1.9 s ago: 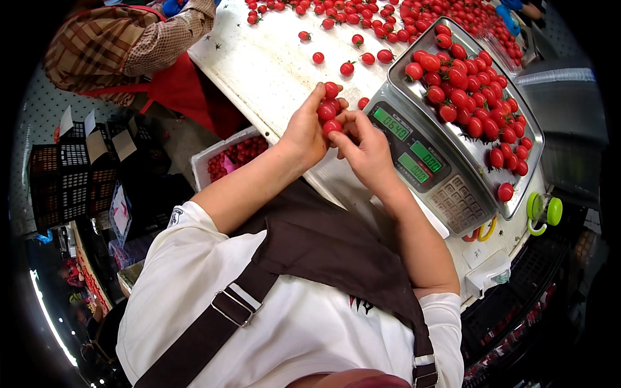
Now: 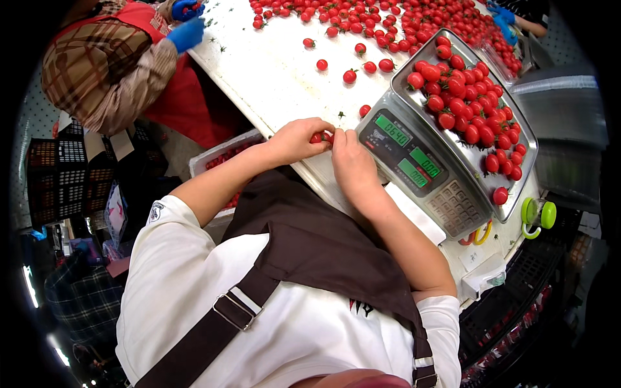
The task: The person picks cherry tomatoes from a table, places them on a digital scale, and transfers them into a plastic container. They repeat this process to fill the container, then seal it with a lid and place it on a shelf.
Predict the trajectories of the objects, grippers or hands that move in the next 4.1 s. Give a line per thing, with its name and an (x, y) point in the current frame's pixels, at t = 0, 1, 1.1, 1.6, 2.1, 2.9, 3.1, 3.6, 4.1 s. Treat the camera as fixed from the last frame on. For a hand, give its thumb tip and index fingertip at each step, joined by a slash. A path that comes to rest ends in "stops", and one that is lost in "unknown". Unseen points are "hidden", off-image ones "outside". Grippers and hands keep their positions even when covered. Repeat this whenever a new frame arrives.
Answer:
handful of cherry tomatoes: (321, 138) (333, 63) (347, 71) (378, 39) hidden hidden hidden hidden hidden
left hand: (328, 143)/(332, 131) (342, 71)/(336, 59) (351, 78)/(349, 64) (390, 36)/(389, 23) (497, 152)/(509, 133) (322, 87)/(326, 85) (296, 107)/(301, 104) (309, 125)/(312, 121) (313, 126)/(315, 119)
right hand: (339, 149)/(339, 138) (323, 157)/(321, 146) (325, 158)/(322, 147) (318, 156)/(315, 147) (316, 148)/(315, 125) (388, 146)/(386, 134) (537, 197)/(535, 191) (523, 185)/(524, 188) (533, 148)/(533, 142)

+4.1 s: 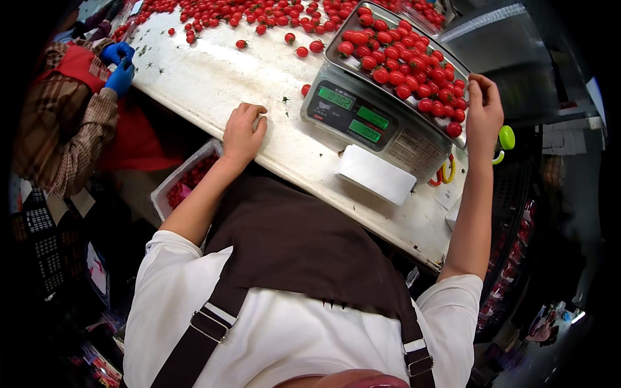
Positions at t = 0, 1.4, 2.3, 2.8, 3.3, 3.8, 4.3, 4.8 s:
few cherry tomatoes: (296, 45) (299, 43) (413, 45) hidden hidden hidden hidden hidden
left hand: (262, 119)/(262, 112) (302, 55)/(302, 44) (412, 52)/(429, 43) (304, 27)/(299, 14) (279, 30)/(273, 18) (272, 15)/(268, 20) (287, 25)/(286, 15) (294, 34)/(289, 26)
right hand: (472, 81)/(471, 77) (259, 134)/(259, 130) (259, 131)/(254, 121) (263, 130)/(260, 127) stops

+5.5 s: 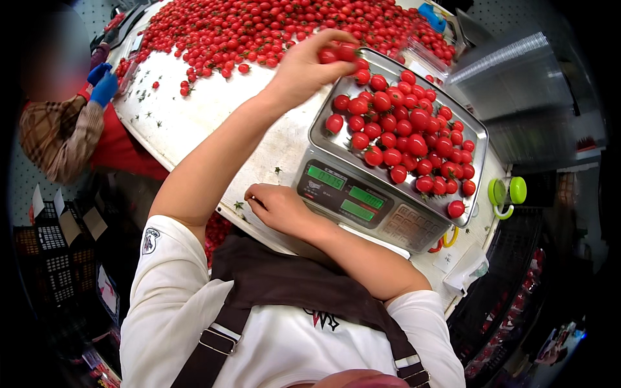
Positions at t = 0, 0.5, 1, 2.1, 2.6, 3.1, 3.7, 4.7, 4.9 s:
handful of cherry tomatoes: (338, 54) (429, 137) hidden hidden hidden hidden hidden hidden hidden
clear plastic clamshell container: hidden hidden hidden hidden hidden hidden (240, 87) (240, 135) (240, 135)
left hand: (356, 67)/(355, 45) (421, 139)/(443, 127) (381, 112)/(389, 81) (257, 181)/(258, 169) (252, 183)/(254, 172) (254, 185)/(254, 172) (232, 203)/(222, 195) (248, 207)/(244, 192) (253, 208)/(250, 193)

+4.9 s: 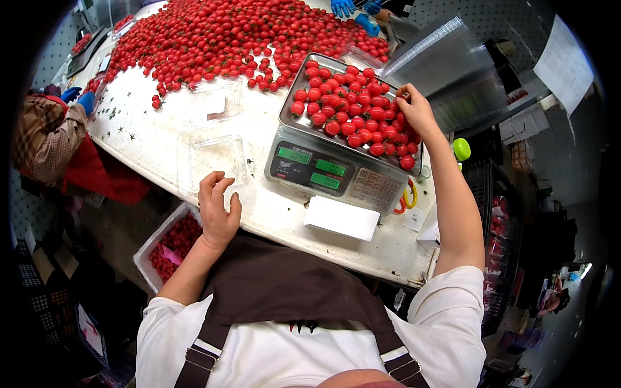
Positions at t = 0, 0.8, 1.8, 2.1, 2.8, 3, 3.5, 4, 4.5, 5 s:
single cherry tomato: hidden hidden hidden hidden (343, 92) (370, 91) (449, 32) hidden hidden hidden
white paper liner sheet: (342, 218) (342, 218) (342, 218) (342, 218) (342, 218) (342, 218) (342, 218) (335, 217) (345, 216) (234, 163)
left hand: (232, 195)/(230, 179) (238, 198)/(237, 183) (242, 201)/(242, 187) (241, 203)/(241, 189) (241, 204)/(241, 190) (247, 210)/(249, 201) (267, 211)/(266, 208) (268, 208)/(268, 206) (268, 217)/(269, 214) (230, 146)/(237, 145)
right hand: (396, 98)/(398, 93) (386, 117)/(387, 103) (373, 114)/(375, 103) (377, 100)/(383, 90) (341, 95)/(345, 90) (365, 95)/(368, 86) (452, 22)/(449, 21) (349, 221)/(347, 215) (349, 206)/(353, 204) (342, 221)/(342, 214)

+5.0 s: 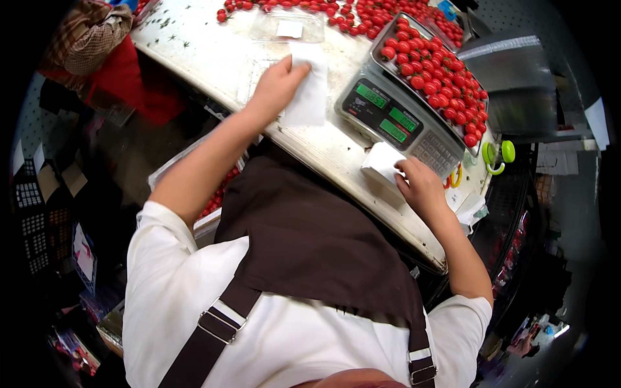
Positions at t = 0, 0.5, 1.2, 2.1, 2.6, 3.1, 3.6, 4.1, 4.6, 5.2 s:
white paper liner sheet: (307, 85) (286, 82) (270, 87) (273, 89) (268, 92) (267, 91) (271, 69) stops
white paper liner sheet: (388, 163) (386, 164) (390, 161) (415, 133) (301, 87) (294, 90) (297, 71) stops
white paper liner sheet: hidden hidden hidden (384, 156) (335, 143) (335, 143) (326, 127) (333, 137) (393, 166) (401, 171)
left hand: (309, 67)/(313, 69) (293, 73)/(290, 58) (285, 86)/(285, 77) (279, 86)/(281, 75) (273, 93)/(274, 81) (271, 90)/(272, 79) (304, 104)/(307, 97) (317, 127)/(324, 111) (379, 145)/(375, 137) (423, 76)/(430, 49)
right hand: (398, 175)/(400, 168) (401, 178)/(401, 173) (402, 177)/(405, 174) (412, 135)/(413, 134) (300, 63)/(303, 64) (297, 92)/(298, 75) (333, 146)/(326, 141) (345, 146)/(343, 144) (410, 163)/(415, 156) (453, 91)/(468, 78)

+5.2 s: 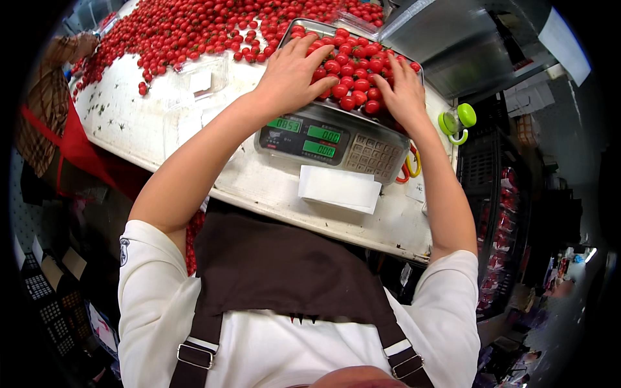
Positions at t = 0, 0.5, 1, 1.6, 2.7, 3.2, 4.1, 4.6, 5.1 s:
handful of cherry tomatoes: hidden hidden hidden (323, 89) (336, 90) (296, 50) (204, 139) (160, 155) (160, 155)
handful of cherry tomatoes: hidden hidden hidden (393, 108) (395, 106) (421, 92) (267, 114) (218, 124) (212, 134)
left hand: (331, 80)/(330, 48) (330, 77)/(331, 60) (347, 100)/(347, 77) (331, 107)/(332, 74) (340, 105)/(350, 91) (277, 22)/(297, 30) (225, 141)/(224, 127) (174, 131)/(175, 125) (160, 139)/(167, 133)
right hand: (377, 79)/(391, 57) (398, 71)/(399, 59) (369, 105)/(374, 81) (383, 118)/(395, 91) (387, 119)/(390, 104) (438, 75)/(420, 69) (268, 80)/(249, 89) (196, 105)/(197, 104) (309, 45)/(318, 21)

